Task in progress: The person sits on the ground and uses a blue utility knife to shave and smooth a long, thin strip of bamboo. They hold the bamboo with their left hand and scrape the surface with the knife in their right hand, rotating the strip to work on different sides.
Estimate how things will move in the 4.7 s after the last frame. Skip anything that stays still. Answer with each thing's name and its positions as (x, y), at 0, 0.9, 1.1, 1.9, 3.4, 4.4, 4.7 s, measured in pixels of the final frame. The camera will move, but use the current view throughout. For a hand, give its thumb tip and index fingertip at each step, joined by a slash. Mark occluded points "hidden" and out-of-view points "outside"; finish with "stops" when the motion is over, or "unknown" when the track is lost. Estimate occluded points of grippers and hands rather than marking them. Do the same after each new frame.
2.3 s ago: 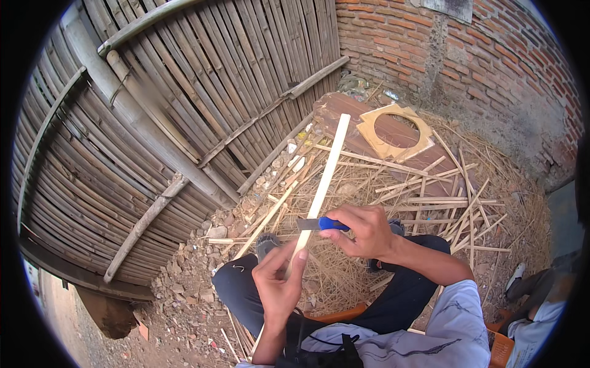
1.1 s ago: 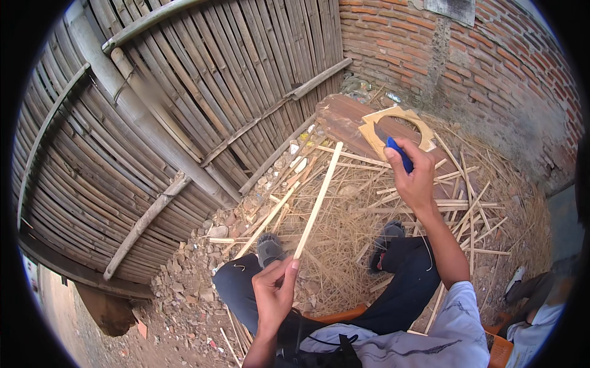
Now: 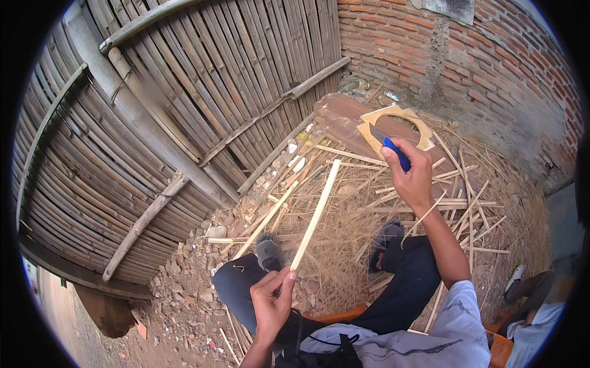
blue utility knife: (392, 148) (377, 160) (389, 151) (325, 219) (356, 182) (315, 241) (317, 239)
thin pale bamboo strip: (303, 246) (310, 244) (299, 249) (309, 222) (285, 235) (309, 212) (309, 208)
left hand: (293, 274)/(292, 265) (302, 272)/(298, 261) (291, 276)/(288, 269) (302, 253)/(298, 248) (282, 253)/(281, 250) (305, 246)/(308, 249) (305, 242)/(310, 246)
right hand: (380, 152)/(386, 146) (366, 160)/(373, 153) (379, 152)/(383, 149) (322, 229)/(325, 214) (350, 191)/(354, 184) (314, 252)/(320, 235) (315, 249)/(322, 233)

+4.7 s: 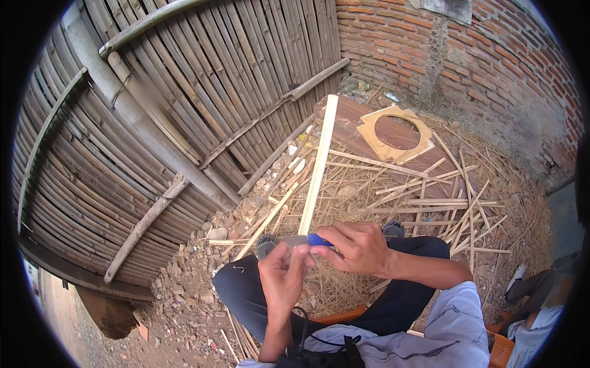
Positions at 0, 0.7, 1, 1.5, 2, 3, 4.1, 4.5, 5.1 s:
blue utility knife: (316, 240) (394, 148) (332, 218) (326, 219) (396, 146) (315, 240) (330, 214) (317, 232) (376, 150)
thin pale bamboo strip: (309, 210) (316, 237) (309, 216) (312, 217) (310, 250) (307, 215) (303, 221) (305, 214) (311, 246)
left hand: (305, 244)/(309, 247) (307, 263)/(314, 265) (301, 248)/(308, 251) (306, 245)/(312, 249) (299, 275)/(306, 284) (306, 245)/(306, 242) (302, 250)/(299, 255) (306, 239)/(306, 237) (308, 268)/(303, 276)
right hand: (314, 250)/(321, 234) (381, 150)/(389, 147) (327, 229)/(334, 214) (324, 226)/(331, 210) (384, 145)/(389, 144) (315, 249)/(318, 235) (325, 222)/(330, 209) (315, 241)/(320, 227) (366, 152)/(373, 149)

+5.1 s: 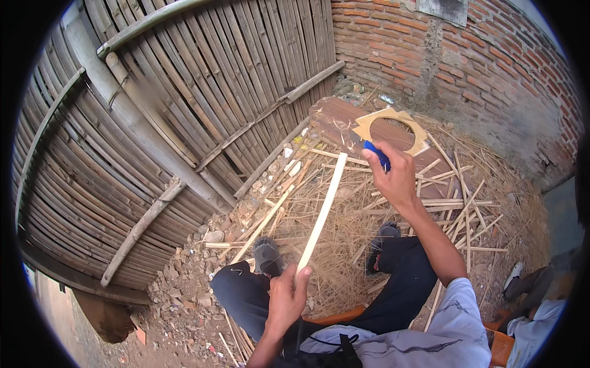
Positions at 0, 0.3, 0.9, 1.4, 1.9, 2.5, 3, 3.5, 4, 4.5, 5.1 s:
blue utility knife: (373, 151) (349, 188) (313, 237) (353, 168) (318, 230) (329, 206) (323, 220) (315, 231) (354, 166) (382, 172) (393, 188)
thin pale bamboo strip: (310, 247) (297, 237) (305, 218) (304, 236) (301, 225) (308, 226) (303, 233) (303, 225) (303, 250) (232, 250) (203, 289)
left hand: (307, 268)/(303, 277) (297, 260)/(294, 271) (302, 242)/(303, 243) (296, 259)/(299, 277) (306, 251)/(305, 254) (305, 252)/(305, 261) (297, 254)/(297, 263) (305, 246)/(299, 247) (304, 266)/(298, 273) (232, 256)/(229, 260) (204, 303)/(203, 305)
right hand: (364, 153)/(370, 150) (340, 194)/(346, 184) (313, 246)/(316, 233) (345, 176)/(349, 167) (315, 240)/(321, 227) (325, 214)/(330, 202) (319, 229)/(325, 217) (316, 239)/(321, 229) (349, 168)/(355, 162) (378, 183)/(383, 171) (389, 196)/(392, 190)

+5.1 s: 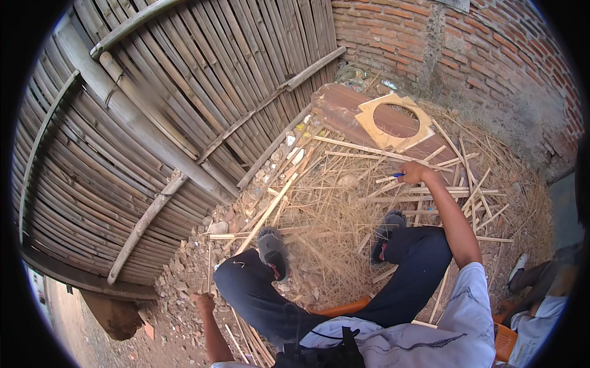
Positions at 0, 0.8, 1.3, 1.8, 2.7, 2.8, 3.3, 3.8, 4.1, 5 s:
blue utility knife: (398, 175) (423, 218) (420, 252) (426, 257) (369, 190) (364, 186) (378, 173) (398, 158) (385, 163) (348, 197)
long wide bamboo strip: hidden hidden hidden (437, 243) (364, 176) (358, 174) (315, 160) (290, 173) (304, 181) (269, 159)
left hand: (210, 295)/(209, 297) (231, 290)/(225, 286) (264, 223)/(262, 205) (309, 235)/(311, 219) (291, 189)/(276, 171) (275, 184)/(268, 173) (213, 189)/(220, 184) (177, 201)/(183, 196) (158, 228)/(164, 216) (299, 177)/(294, 162)
right hand: (394, 183)/(398, 177) (422, 222)/(425, 221) (414, 250)/(428, 248) (420, 246)/(420, 248) (359, 174)/(356, 178) (347, 175)/(345, 181) (358, 181)/(359, 175) (395, 166)/(392, 137) (375, 167)/(377, 153) (330, 199)/(329, 201)

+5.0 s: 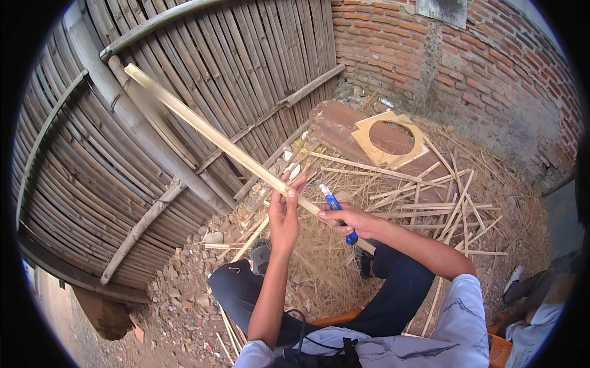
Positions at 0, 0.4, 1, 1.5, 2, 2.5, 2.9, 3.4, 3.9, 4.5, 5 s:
blue utility knife: (337, 212) (363, 180) (389, 158) (395, 163) (399, 162) (365, 184) (333, 224) (319, 239) (319, 236) (317, 237) (313, 234)
long wide bamboo strip: (263, 173) (232, 164) (278, 172) (315, 215) (321, 216) (306, 192) (314, 183) (323, 181) (325, 181) (319, 191) (313, 188)
left hand: (291, 191)/(287, 177) (251, 182)/(255, 175) (245, 204)/(244, 201) (276, 267)/(260, 244) (272, 283)/(266, 280) (273, 259)/(260, 263) (276, 250)/(287, 275) (286, 252)/(298, 276) (289, 250)/(296, 277) (286, 252)/(292, 281) (285, 252)/(291, 280)
right hand: (320, 212)/(319, 215) (345, 180)/(342, 173) (372, 155)/(372, 146) (375, 156)/(366, 155) (382, 152)/(374, 150) (359, 187)/(359, 178) (329, 237)/(332, 217) (318, 251)/(321, 233) (318, 247)/(321, 228) stops

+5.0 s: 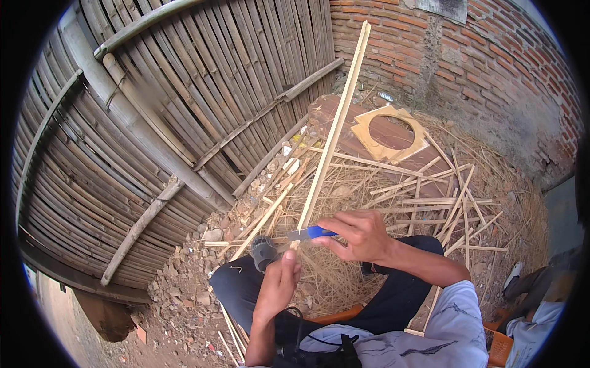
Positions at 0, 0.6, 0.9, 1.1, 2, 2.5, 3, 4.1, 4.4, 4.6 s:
blue utility knife: (316, 232) (316, 229) (334, 199) (381, 154) (315, 232) (321, 226) (335, 204) (393, 139) (369, 190) (361, 191)
long wide bamboo strip: (316, 184) (315, 186) (319, 186) (317, 202) (321, 182) (323, 186) (324, 194) (295, 234) (288, 218) (278, 216)
left hand: (288, 250)/(294, 278) (287, 248)/(292, 278) (288, 254)/(292, 284) (286, 264)/(289, 294) (293, 249)/(299, 281) (294, 251)/(300, 282) (294, 258)/(297, 287) (257, 289)/(260, 311) (258, 278)/(266, 298) (259, 263)/(272, 280)
right hand: (318, 243)/(320, 225) (318, 238)/(320, 219) (343, 188)/(349, 177) (374, 154)/(380, 148) (315, 244)/(319, 226) (321, 236)/(323, 219) (332, 215)/(339, 200) (384, 140)/(391, 137) (366, 196)/(370, 186) (360, 196)/(364, 192)

